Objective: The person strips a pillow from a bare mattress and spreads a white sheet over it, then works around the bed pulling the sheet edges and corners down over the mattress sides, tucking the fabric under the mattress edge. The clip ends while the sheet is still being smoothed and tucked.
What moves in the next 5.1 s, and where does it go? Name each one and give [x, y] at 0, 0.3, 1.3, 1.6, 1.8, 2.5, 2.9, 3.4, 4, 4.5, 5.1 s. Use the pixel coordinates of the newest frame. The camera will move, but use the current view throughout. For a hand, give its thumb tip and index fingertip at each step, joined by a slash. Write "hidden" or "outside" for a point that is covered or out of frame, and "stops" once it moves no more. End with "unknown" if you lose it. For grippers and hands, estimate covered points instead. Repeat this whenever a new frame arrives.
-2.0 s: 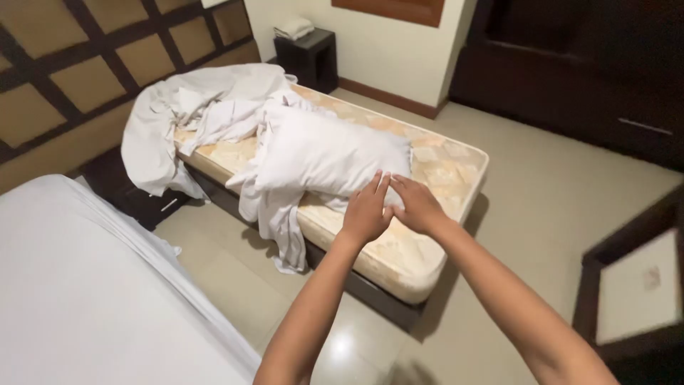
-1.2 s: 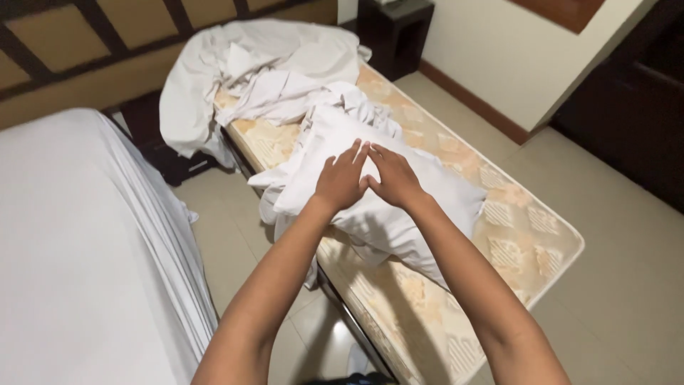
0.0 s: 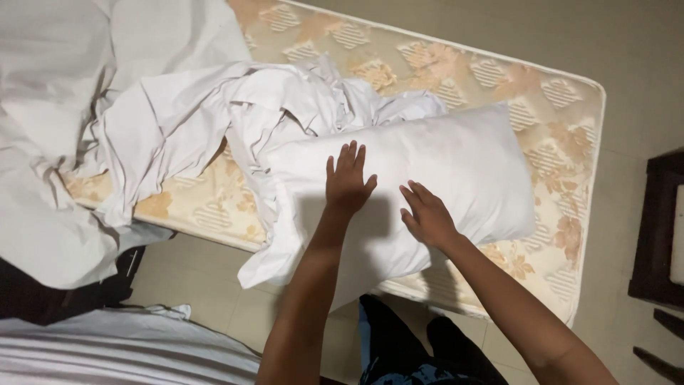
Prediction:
white pillow: [401, 192] [401, 192] [425, 190] [448, 207] [449, 214] [503, 176] [577, 169] [579, 172] [561, 181] [506, 176] [506, 176]
left hand: [373, 178]/[361, 147] [375, 180]/[365, 152] [406, 238]/[387, 209] [453, 253]/[421, 231] [460, 260]/[429, 241] [574, 157]/[572, 153] outside [677, 204]/outside [657, 203]/[673, 171] [525, 206]/[521, 174] [384, 235]/[368, 208]
right hand: [403, 212]/[402, 188] [405, 207]/[406, 182] [439, 215]/[434, 217] [474, 265]/[468, 263] [491, 228]/[484, 195] [644, 185]/[654, 181] outside outside outside [530, 199]/[527, 175] [400, 223]/[389, 200]

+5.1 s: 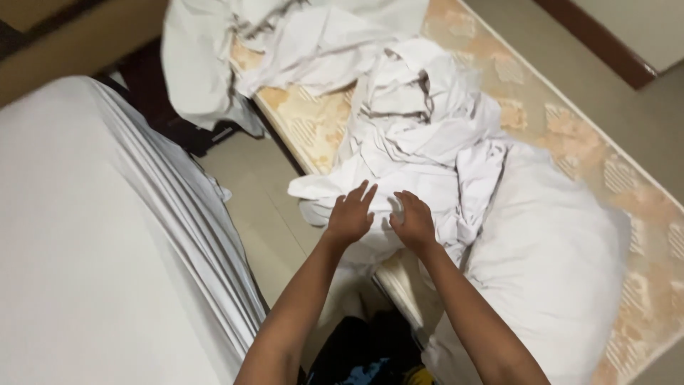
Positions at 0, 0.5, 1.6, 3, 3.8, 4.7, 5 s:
white bed sheet: [406, 192] [406, 192] [414, 189] [373, 112] [358, 199] [394, 163] [396, 173]
left hand: [371, 218]/[374, 185] [398, 185]/[407, 160] [381, 127]/[396, 117] outside [259, 112]/[311, 110] [330, 48]/[349, 42] [323, 51]/[335, 52]
right hand: [392, 218]/[397, 194] [430, 183]/[443, 162] [391, 161]/[394, 152] [310, 18]/[359, 2] [259, 153]/[262, 152] [307, 46]/[343, 36] [330, 95]/[347, 95]

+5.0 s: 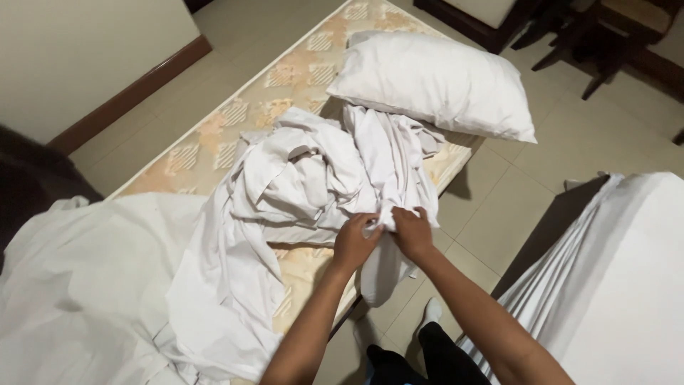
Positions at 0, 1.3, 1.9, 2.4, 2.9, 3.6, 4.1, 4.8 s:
white pillow: [433, 83] [433, 83] [433, 83] [433, 83] [433, 83] [433, 83] [433, 83] [524, 93]
white bed sheet: [395, 187] [432, 122] [408, 139] [414, 151] [414, 149] [521, 146] [561, 163] [535, 174]
left hand: [382, 227]/[376, 215] [439, 138]/[402, 99] [417, 130]/[391, 98] [408, 141]/[400, 111] [413, 145]/[408, 117] [495, 145]/[512, 92] [478, 172]/[487, 142] [493, 153]/[496, 147]
right hand: [390, 233]/[392, 210] [474, 45]/[485, 32] [432, 114]/[435, 88] [414, 158]/[422, 116] [431, 142]/[426, 112] [562, 150]/[552, 121] [592, 156]/[584, 131] [552, 166]/[552, 138]

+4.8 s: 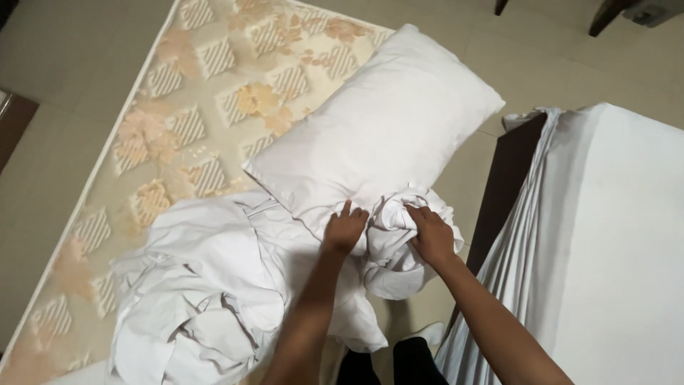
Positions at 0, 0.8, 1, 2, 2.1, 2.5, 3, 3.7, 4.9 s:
white pillow: [374, 134] [254, 127] [229, 124] [235, 49] stops
white bed sheet: [406, 241] [346, 197] [340, 197] [465, 196] [511, 211] [591, 280] [546, 267] [582, 309] [582, 309]
left hand: [360, 221]/[362, 212] [152, 228]/[140, 208] [204, 228]/[187, 198] [460, 200]/[505, 152] [506, 204]/[565, 166] [657, 279]/outside [624, 288]/[652, 286] [666, 331]/outside [601, 343]/[622, 342]
right hand: [417, 237]/[407, 206] [276, 203]/[243, 184] [287, 207]/[258, 184] [538, 232]/[555, 193] [602, 251]/[621, 217] outside [648, 328]/outside [644, 363]/[674, 380] outside

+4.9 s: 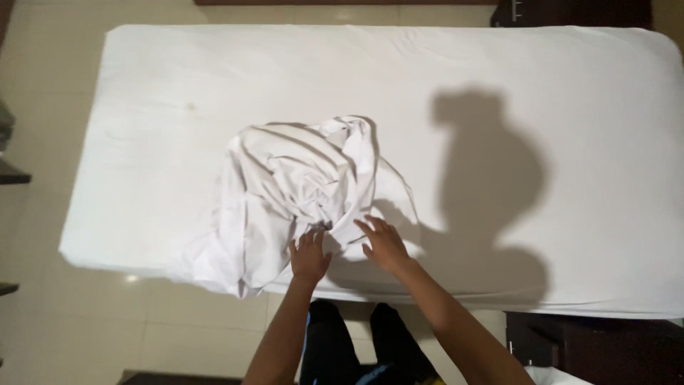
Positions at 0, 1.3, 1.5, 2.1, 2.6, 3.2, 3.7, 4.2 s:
white bed sheet: [299, 198] [236, 261] [248, 264] [294, 280] [286, 320] [297, 307] [283, 326] [294, 321]
left hand: [330, 255]/[320, 231] [276, 307]/[262, 303] [304, 360]/[259, 344] outside outside outside outside outside
right hand: [365, 247]/[357, 220] [298, 297]/[280, 295] [296, 312]/[292, 307] outside outside [386, 383]/[377, 375] outside outside

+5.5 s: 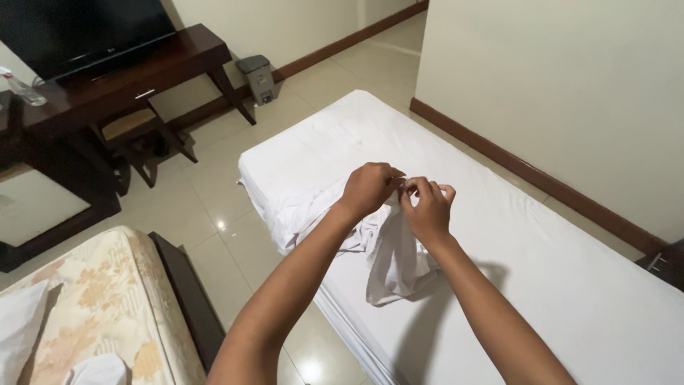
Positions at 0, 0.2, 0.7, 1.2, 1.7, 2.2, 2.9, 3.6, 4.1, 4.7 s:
white bed sheet: [369, 230] [372, 236] [369, 211] [350, 199] [376, 210] [367, 215] [367, 222] [371, 217] [378, 220] [374, 223]
left hand: [401, 181]/[404, 181] [403, 179]/[401, 178] [336, 150]/[335, 150] [264, 114]/[269, 114] [358, 133]/[353, 128] [458, 201]/[451, 188] [481, 193]/[484, 187] [476, 181]/[484, 172] [442, 194]/[446, 187] [503, 196]/[507, 190]
right hand: [402, 190]/[406, 186] [404, 187]/[412, 179] [461, 198]/[458, 182] [472, 205]/[463, 189] [445, 203]/[452, 167] [485, 176]/[481, 177] [491, 207]/[495, 193] [493, 209]/[516, 179] [534, 209]/[522, 199] [499, 208]/[509, 197]

